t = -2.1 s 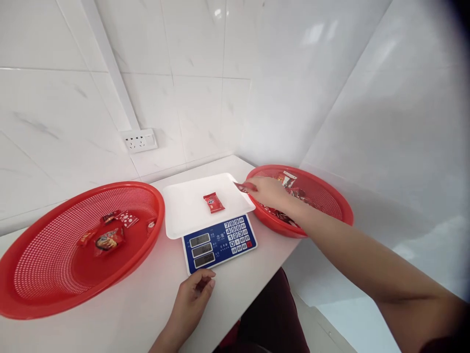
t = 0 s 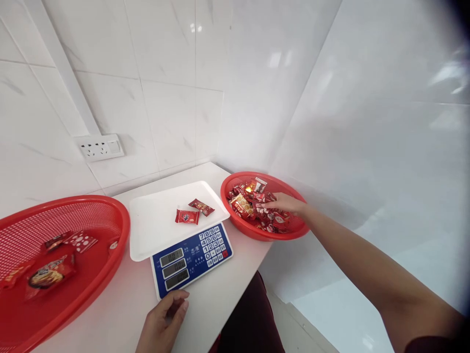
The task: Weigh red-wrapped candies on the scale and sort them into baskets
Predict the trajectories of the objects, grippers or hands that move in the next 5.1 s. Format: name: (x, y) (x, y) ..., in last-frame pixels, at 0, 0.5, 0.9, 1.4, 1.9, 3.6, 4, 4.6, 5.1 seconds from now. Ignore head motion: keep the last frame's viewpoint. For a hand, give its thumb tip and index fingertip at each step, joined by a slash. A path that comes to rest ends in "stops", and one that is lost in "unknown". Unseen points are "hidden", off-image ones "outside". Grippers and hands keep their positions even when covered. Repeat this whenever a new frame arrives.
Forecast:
bright red candy packet with round logo: (187, 217) (187, 217) (187, 217) (187, 217) (175, 226) stops
small red candy packet with white picture: hidden hidden (223, 198) (161, 210) stops
small red candy packet with cream picture: hidden hidden hidden (192, 191) (177, 208) stops
orange-red candy packet: hidden hidden hidden hidden hidden hidden hidden (260, 215) (226, 204)
right hand: (261, 206)/(257, 202) (268, 198)/(267, 191) (228, 194)/(228, 191) (190, 198)/(191, 187) (185, 227)/(175, 222) unknown

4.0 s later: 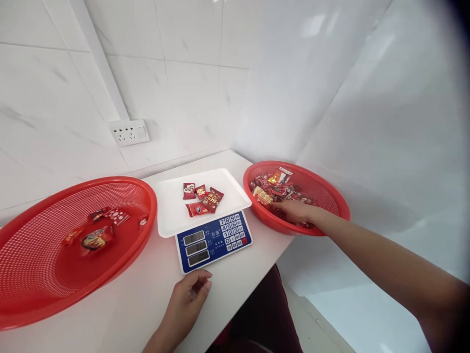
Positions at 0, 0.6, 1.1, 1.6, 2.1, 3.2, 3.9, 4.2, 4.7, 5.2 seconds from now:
orange-red candy packet: hidden (286, 205) (250, 191) (189, 204) stops
small maroon candy packet: hidden hidden hidden (216, 177) (221, 189) stops
long dark red snack packet: hidden hidden hidden hidden hidden (223, 298) (220, 299) (222, 299) (224, 277) (230, 220)
left hand: (210, 281)/(212, 278) (211, 281)/(213, 280) (211, 283)/(214, 281) (209, 284)/(212, 281) (209, 284)/(212, 281) (219, 293)/(217, 300) (219, 295)/(216, 309) (214, 290)/(210, 309) (207, 284)/(206, 298) (215, 291)/(215, 300)

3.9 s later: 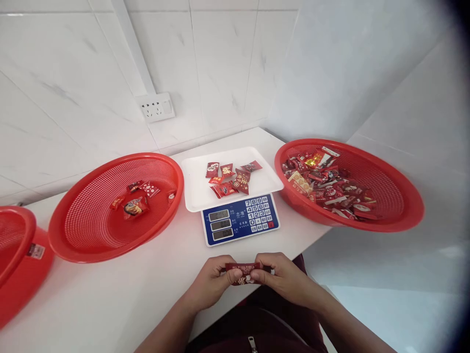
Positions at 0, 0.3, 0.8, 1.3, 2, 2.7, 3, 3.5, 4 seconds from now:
long dark red snack packet: (244, 273) (245, 273) (249, 254) (258, 200) (244, 179) (223, 174) stops
left hand: (243, 270)/(240, 281) (239, 264)/(234, 279) (232, 258)/(230, 270) (240, 266)/(239, 273) (240, 267)/(239, 270) (244, 271)/(242, 271) stops
right hand: (250, 273)/(261, 284) (250, 271)/(261, 283) (257, 250)/(264, 264) (266, 200)/(264, 212) (247, 181)/(245, 190) (252, 258)/(260, 266) (252, 257)/(260, 263) (248, 227)/(249, 233) (216, 181)/(218, 185)

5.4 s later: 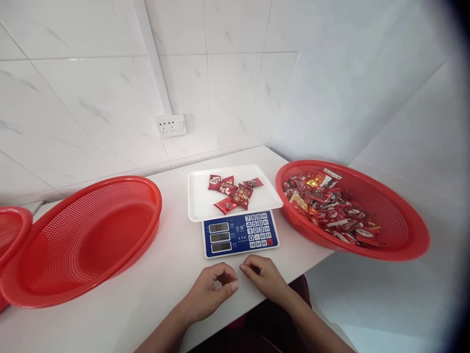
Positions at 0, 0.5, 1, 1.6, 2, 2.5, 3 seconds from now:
bright red candy packet with round logo: (225, 205) (226, 206) (223, 197) (213, 185) (195, 197) (174, 210) (154, 224)
red plastic mesh basket: (87, 239) (87, 239) (87, 239) (87, 239) (87, 239) (89, 231) (105, 229)
left hand: (238, 283)/(236, 283) (230, 215)/(229, 199) (222, 205)/(226, 195) (210, 190)/(210, 181) (153, 204)/(153, 202) (156, 230)/(160, 216) (162, 237)/(165, 220)
right hand: (242, 265)/(246, 276) (246, 249)/(243, 253) (231, 204)/(225, 189) (222, 192)/(217, 185) (236, 205)/(231, 190) (237, 199)/(238, 198) (204, 179)/(204, 169)

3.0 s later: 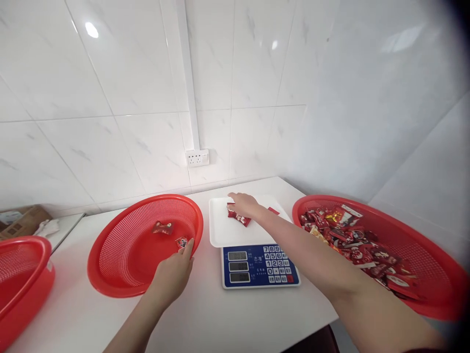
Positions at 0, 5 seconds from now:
right hand: (226, 206)/(226, 197) (314, 244)/(299, 229)

